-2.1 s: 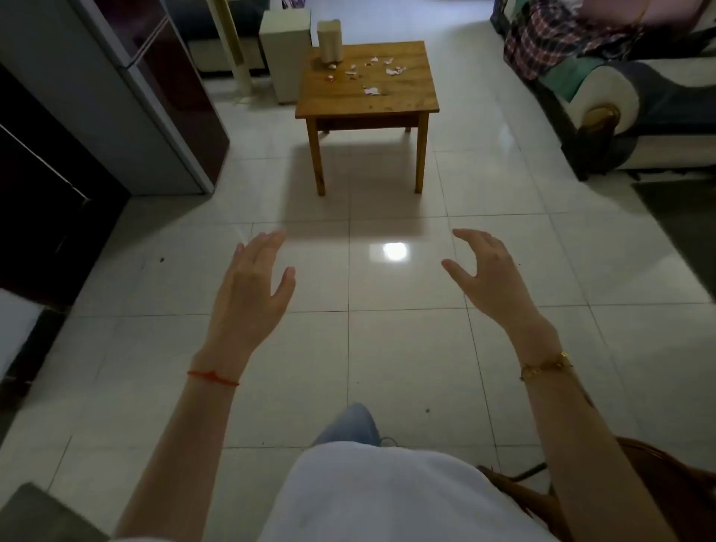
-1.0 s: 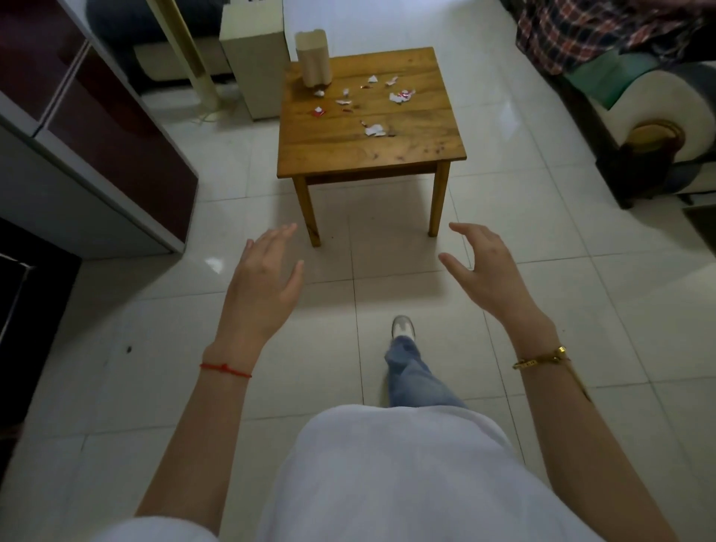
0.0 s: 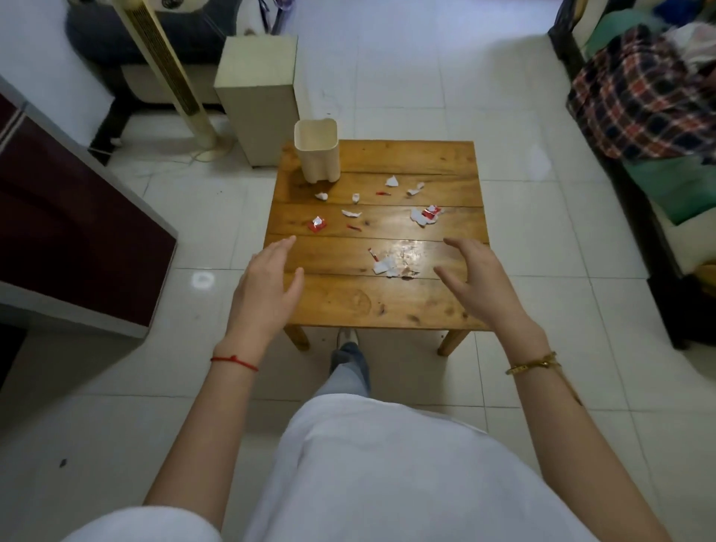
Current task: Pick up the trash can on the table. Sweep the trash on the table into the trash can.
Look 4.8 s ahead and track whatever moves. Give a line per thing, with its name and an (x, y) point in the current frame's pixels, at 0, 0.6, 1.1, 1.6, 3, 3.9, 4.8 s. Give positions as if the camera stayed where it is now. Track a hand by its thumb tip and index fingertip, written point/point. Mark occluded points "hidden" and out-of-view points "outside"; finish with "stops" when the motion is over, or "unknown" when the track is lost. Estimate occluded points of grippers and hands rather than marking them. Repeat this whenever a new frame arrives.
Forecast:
small cream trash can: (318, 150) (318, 150) (318, 150) (319, 152) (387, 330) (379, 357) (371, 354)
left hand: (302, 267)/(292, 234) (292, 129)/(284, 117) (302, 143)/(292, 141) (298, 146)/(298, 141) (362, 336)/(367, 334) (357, 359)/(360, 346) (348, 350)/(348, 339)
right hand: (437, 266)/(445, 239) (387, 147)/(395, 135) (375, 153)/(383, 145) (369, 159)/(375, 153) (413, 269)/(413, 256) (384, 285)/(380, 269) (366, 268)/(365, 252)

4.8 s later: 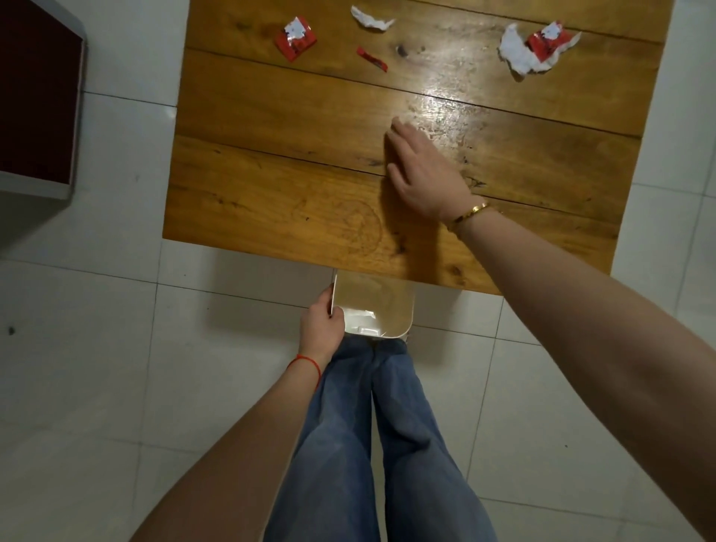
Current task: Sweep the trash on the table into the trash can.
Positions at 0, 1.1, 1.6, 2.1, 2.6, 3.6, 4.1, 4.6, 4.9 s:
small cream trash can: (374, 306) (407, 368) (572, 429) outside outside outside outside (714, 62) (674, 80)
red and white wrapper strip: hidden (403, 357) (523, 381) outside outside outside outside (698, 67) (654, 85)
left hand: (336, 306)/(340, 283) (350, 376)/(365, 340) (505, 409)/(503, 361) outside outside outside outside outside/(684, 106) (685, 116)/(646, 122)
right hand: (390, 164)/(393, 126) (468, 373)/(471, 334) (713, 501)/outside outside outside outside outside outside (590, 20)/(548, 21)

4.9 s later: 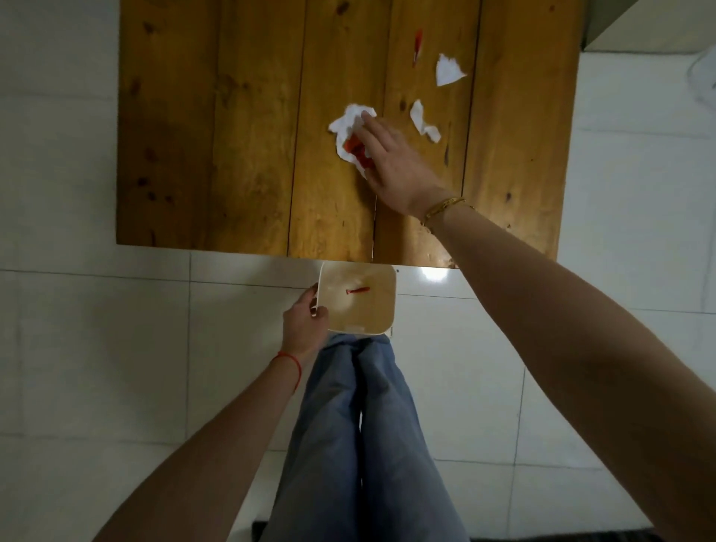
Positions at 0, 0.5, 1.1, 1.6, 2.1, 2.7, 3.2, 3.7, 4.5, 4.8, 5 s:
small cream trash can: (357, 298) (355, 301) (369, 296) (357, 300) (386, 334) (541, 370) outside outside outside outside outside
red and white wrapper strip: (358, 291) (357, 288) (372, 284) (379, 303) (389, 330) (550, 370) outside outside outside outside outside
white tissue with red wrapper bunch: (354, 136) (352, 248) (374, 302) (377, 321) (382, 345) (502, 369) outside outside outside outside outside
left hand: (320, 307)/(322, 286) (319, 307)/(322, 285) (331, 302)/(333, 281) (334, 310)/(337, 289) (337, 344)/(342, 311) (479, 360)/(487, 320) outside outside outside outside outside
right hand: (367, 165)/(361, 122) (374, 269)/(351, 240) (420, 157)/(426, 110) (374, 310)/(363, 275) (437, 338)/(450, 296) (680, 430)/(698, 381) outside outside outside outside outside

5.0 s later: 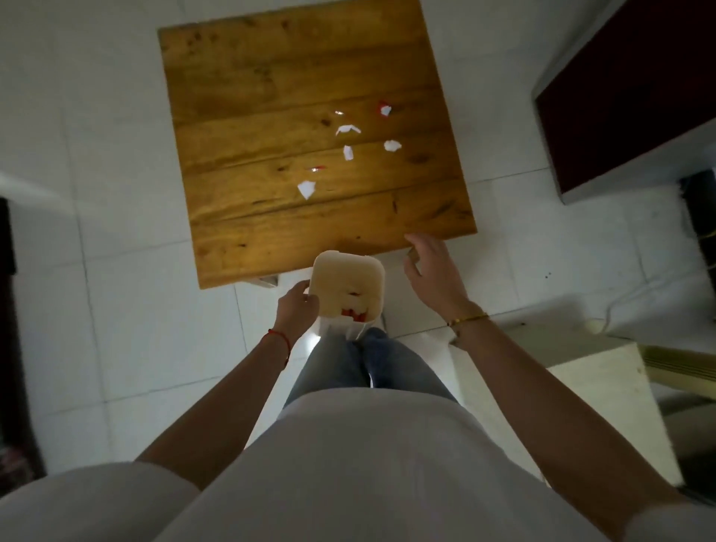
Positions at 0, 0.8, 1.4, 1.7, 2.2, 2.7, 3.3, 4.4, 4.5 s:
small cream trash can: (348, 291) (343, 294) (341, 287) (339, 289) (355, 282) (352, 284) (364, 292) (593, 182) (610, 169)
red and white wrapper strip: (354, 294) (344, 291) (341, 280) hidden hidden hidden hidden hidden hidden
white tissue with red wrapper bunch: (354, 311) (348, 304) (345, 292) (350, 293) (358, 286) (362, 294) (368, 307) (605, 206) (624, 194)
triangular white paper scrap: (307, 189) (307, 189) (306, 227) hidden hidden hidden hidden hidden hidden
thin red wrapper strip: (317, 169) (317, 169) (334, 212) (342, 233) (356, 269) (362, 276) (370, 285) (565, 188) (580, 177)
left hand: (310, 295)/(312, 281) (318, 301)/(318, 293) (315, 291)/(315, 285) (320, 290)/(319, 283) (329, 284)/(327, 276) (331, 290)/(329, 281) (335, 295)/(333, 283) (559, 185)/(558, 177) (577, 173)/(572, 168)
right hand: (405, 254)/(407, 234) (330, 193)/(324, 172) (316, 233)/(302, 218) (347, 280)/(329, 270) (342, 175)/(342, 153) (353, 289)/(343, 275) (397, 275)/(399, 256) (692, 186)/(688, 167) (707, 169)/(701, 151)

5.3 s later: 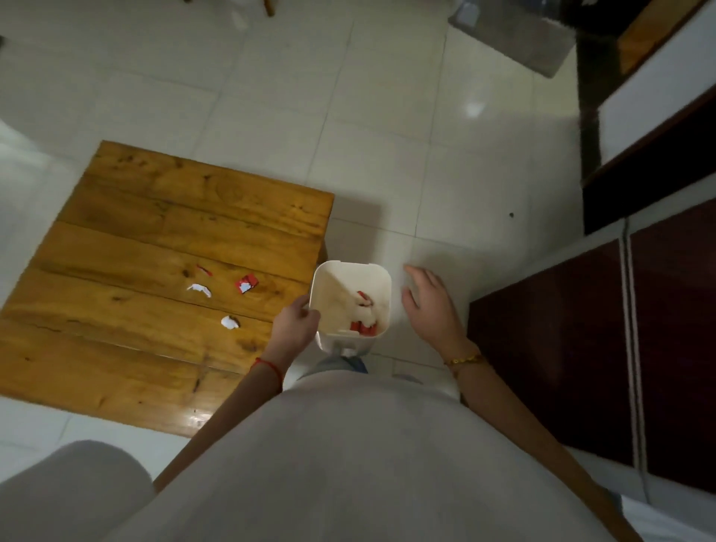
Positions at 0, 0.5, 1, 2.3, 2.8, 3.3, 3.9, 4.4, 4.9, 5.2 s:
small cream trash can: (351, 304) (330, 267) (332, 290) (318, 318) (318, 320) (317, 314) (317, 317) (327, 321) (294, 310) (243, 302)
white tissue with red wrapper bunch: (364, 324) (343, 274) (342, 289) (318, 314) (317, 316) (314, 312) (316, 314) (334, 315) (305, 302) (253, 291)
thin red wrapper strip: (365, 296) (333, 256) (327, 284) hidden hidden hidden hidden hidden hidden hidden
square red candy wrapper: (246, 284) (246, 284) (246, 284) (315, 329) (311, 331) (308, 328) (308, 330) (326, 333) (297, 326) (244, 318)
crumpled white paper wad: (229, 323) (229, 323) (229, 323) (229, 323) (286, 327) hidden hidden hidden hidden hidden
curved white paper strip: (199, 288) (199, 288) (199, 288) (199, 288) (199, 288) (199, 288) (274, 322) hidden hidden hidden
left hand: (316, 311)/(317, 299) (307, 291)/(301, 280) (325, 315)/(317, 312) (309, 338)/(303, 340) (313, 341)/(303, 341) (311, 337)/(301, 338) (310, 338)/(303, 339) (324, 340)/(319, 341) (293, 336)/(289, 336) (245, 337)/(236, 332)
right hand: (406, 287)/(407, 267) (353, 221)/(341, 206) (304, 241)/(286, 234) (269, 306)/(248, 306) (298, 317)/(275, 326) (223, 280)/(201, 271) (283, 315)/(263, 319) (325, 305)/(307, 308) (299, 269)/(282, 267) (257, 259)/(240, 256)

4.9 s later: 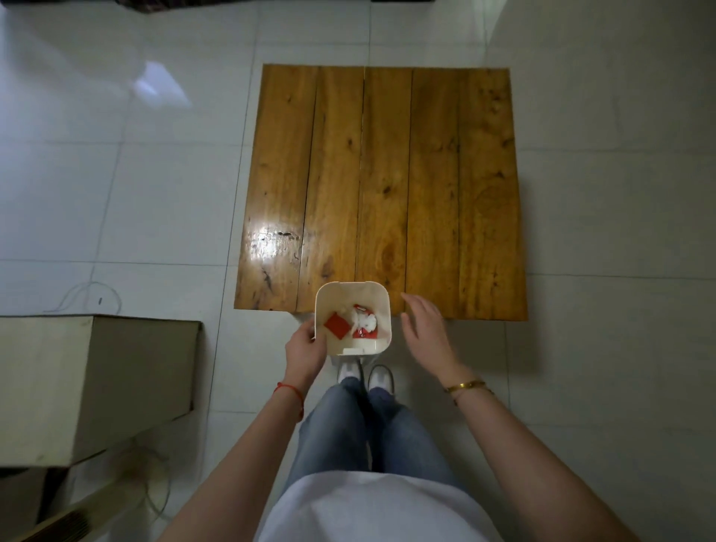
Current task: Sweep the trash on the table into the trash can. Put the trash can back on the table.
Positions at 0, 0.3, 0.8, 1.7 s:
small cream trash can: (354, 318) (348, 264) (343, 169) (353, 158)
white tissue with red wrapper bunch: (365, 329) (361, 271) (352, 174) (366, 159)
square red candy wrapper: (337, 325) (332, 269) (328, 172) (342, 157)
left hand: (325, 324)/(327, 318) (313, 275)/(319, 265) (315, 175)/(316, 169) (325, 160)/(317, 145)
right hand: (402, 313)/(402, 292) (400, 265)/(401, 245) (389, 182)/(394, 167) (404, 169)/(408, 156)

